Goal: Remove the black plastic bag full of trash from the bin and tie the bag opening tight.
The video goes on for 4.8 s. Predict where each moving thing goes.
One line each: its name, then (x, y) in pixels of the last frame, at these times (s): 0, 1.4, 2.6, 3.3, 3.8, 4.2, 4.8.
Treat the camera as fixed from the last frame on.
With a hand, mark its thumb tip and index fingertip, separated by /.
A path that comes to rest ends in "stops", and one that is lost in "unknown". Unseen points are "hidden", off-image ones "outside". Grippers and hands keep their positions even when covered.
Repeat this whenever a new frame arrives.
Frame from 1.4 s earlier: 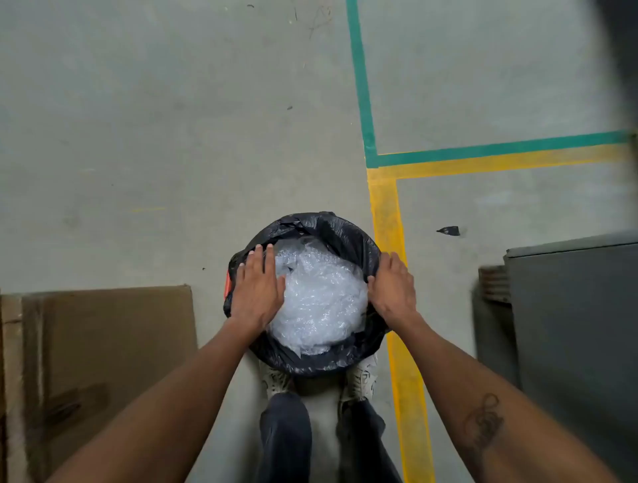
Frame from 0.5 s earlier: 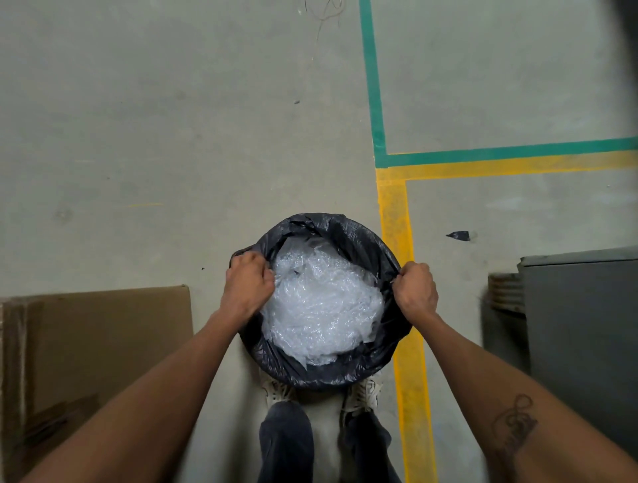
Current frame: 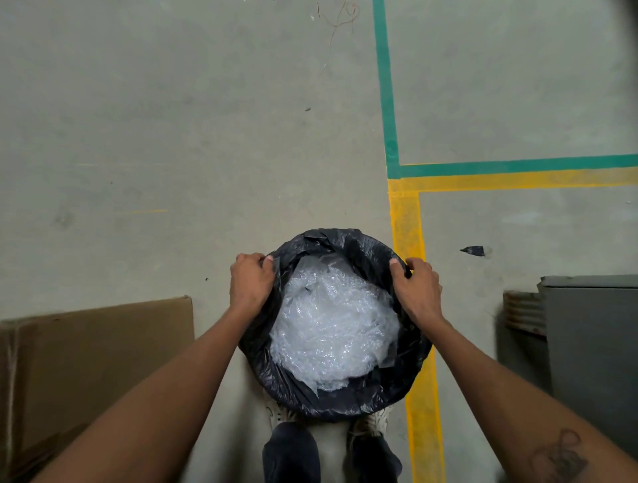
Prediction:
filled black trash bag: (335, 324) (330, 332) (339, 340) (346, 341) (348, 340) (345, 339) (340, 326)
left hand: (268, 255)/(268, 272) (303, 250)/(297, 263) (332, 249)/(348, 252) (331, 275)/(328, 286) (336, 274)/(343, 286) (308, 278)/(316, 280) (394, 296)/(354, 312)
right hand: (394, 259)/(398, 274) (333, 254)/(333, 242) (334, 262)/(332, 264) (325, 259)/(326, 275) (354, 316)/(364, 306) (389, 341)/(384, 333) (370, 347)/(366, 347)

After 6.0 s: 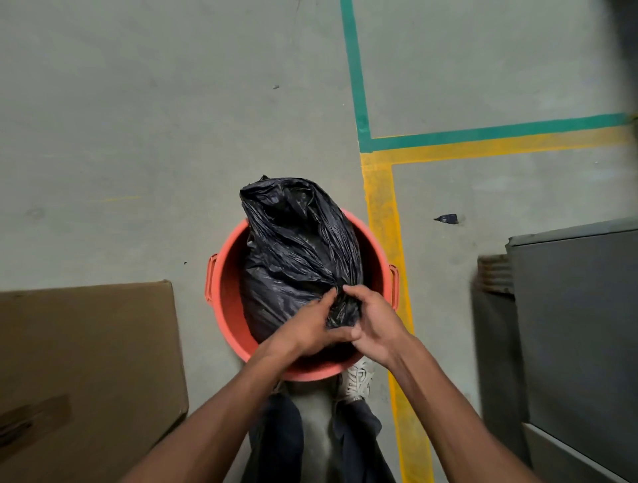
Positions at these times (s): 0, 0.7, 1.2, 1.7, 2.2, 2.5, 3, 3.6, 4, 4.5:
filled black trash bag: (301, 271) (298, 270) (298, 268) (300, 270) (300, 269) (302, 274) (301, 279) (300, 288) (297, 291) (298, 297)
left hand: (357, 331)/(334, 287) (329, 313)/(334, 303) (350, 279)/(298, 306) (309, 305)/(316, 310) (315, 294)/(294, 308) (295, 281)/(301, 301) (281, 267)/(269, 264) (255, 239)/(260, 238) (280, 297)/(287, 289) (287, 247)/(298, 262)
right hand: (340, 293)/(323, 293) (306, 354)/(323, 288) (335, 335)/(313, 305) (307, 303)/(288, 293) (343, 283)/(331, 296) (298, 310)/(293, 291) (313, 326)/(288, 308) (318, 301)/(310, 293) (378, 236)/(359, 248) (313, 267)/(325, 265)

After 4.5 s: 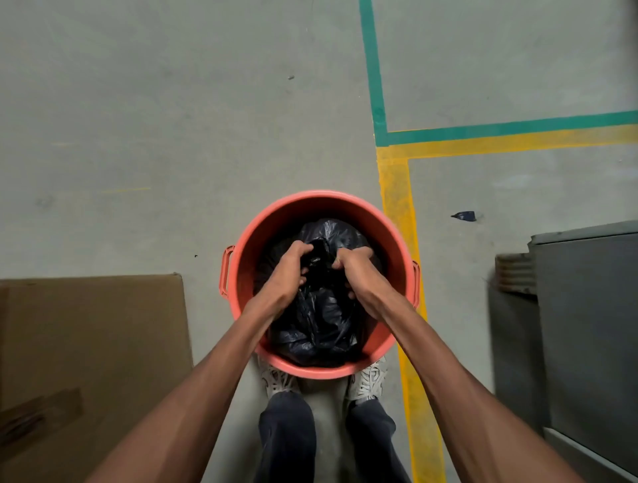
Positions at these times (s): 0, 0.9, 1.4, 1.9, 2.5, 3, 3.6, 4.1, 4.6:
left hand: (311, 238)/(321, 255) (330, 244)/(315, 272) (330, 257)/(328, 258) (328, 276)/(328, 268) (312, 238)/(315, 249) (290, 233)/(292, 238) (274, 249)/(272, 250) (299, 240)/(310, 253) (262, 250)/(272, 255)
right hand: (336, 260)/(347, 259) (317, 277)/(313, 280) (330, 259)/(336, 264) (332, 317)/(314, 299) (327, 264)/(318, 252) (331, 297)/(318, 294) (349, 330)/(337, 332) (364, 267)/(360, 273) (378, 267)/(377, 264)

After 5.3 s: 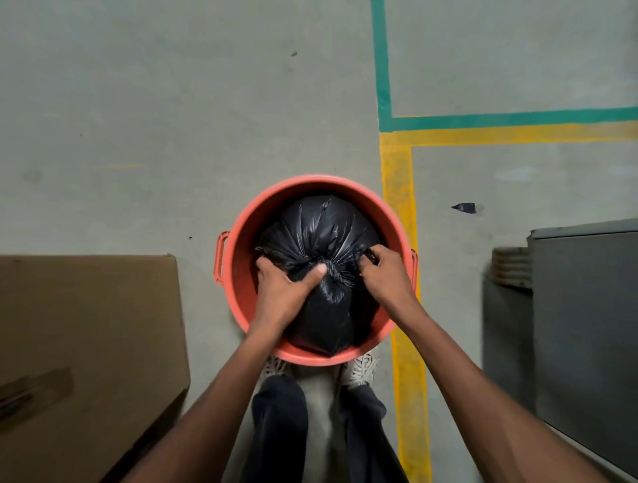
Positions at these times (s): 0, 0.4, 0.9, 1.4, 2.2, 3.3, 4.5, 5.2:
filled black trash bag: (319, 273) (319, 272) (323, 274) (325, 271) (327, 267) (388, 319) hidden hidden
left hand: (325, 265)/(284, 261) (320, 296)/(321, 288) (323, 303)/(318, 301) (326, 278)/(311, 252) (319, 239)/(318, 235) (406, 229)/(403, 223) unknown
right hand: (358, 256)/(358, 263) (331, 276)/(334, 284) (342, 275)/(346, 287) (343, 257)/(348, 272) (356, 252)/(360, 252) (409, 293)/(394, 252) unknown

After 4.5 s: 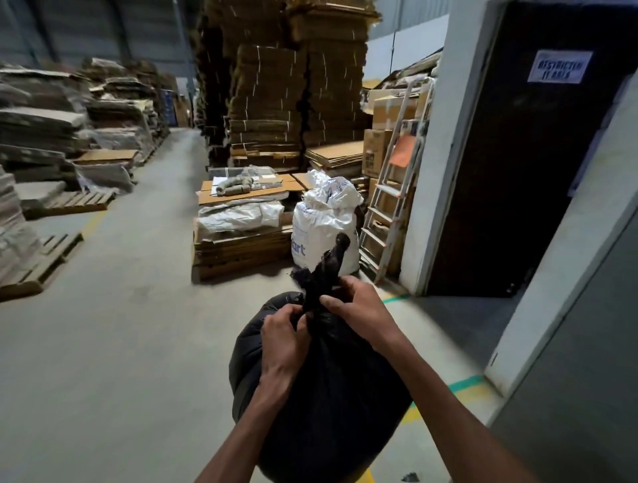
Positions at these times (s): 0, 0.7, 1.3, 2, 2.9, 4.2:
filled black trash bag: (319, 378) outside hidden hidden hidden hidden
left hand: (307, 310)/(307, 308) (428, 467)/(425, 463) unknown
right hand: (319, 300)/(321, 287) (429, 480)/(435, 470) unknown

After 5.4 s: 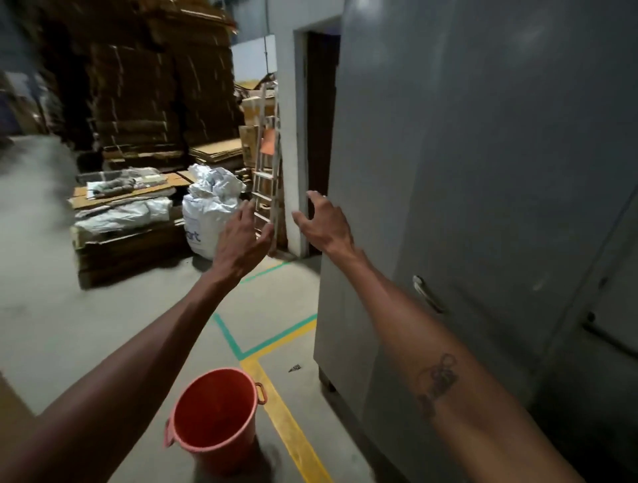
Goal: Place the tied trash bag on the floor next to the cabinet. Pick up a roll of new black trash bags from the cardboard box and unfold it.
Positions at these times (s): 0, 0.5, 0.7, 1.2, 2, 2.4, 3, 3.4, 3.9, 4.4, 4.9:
left hand: (271, 223)/(252, 200) (53, 214)/(23, 194) outside outside outside outside outside outside outside outside outside
right hand: (296, 211)/(308, 198) (84, 201)/(102, 186) (20, 225)/(32, 210) outside outside outside outside outside outside outside outside

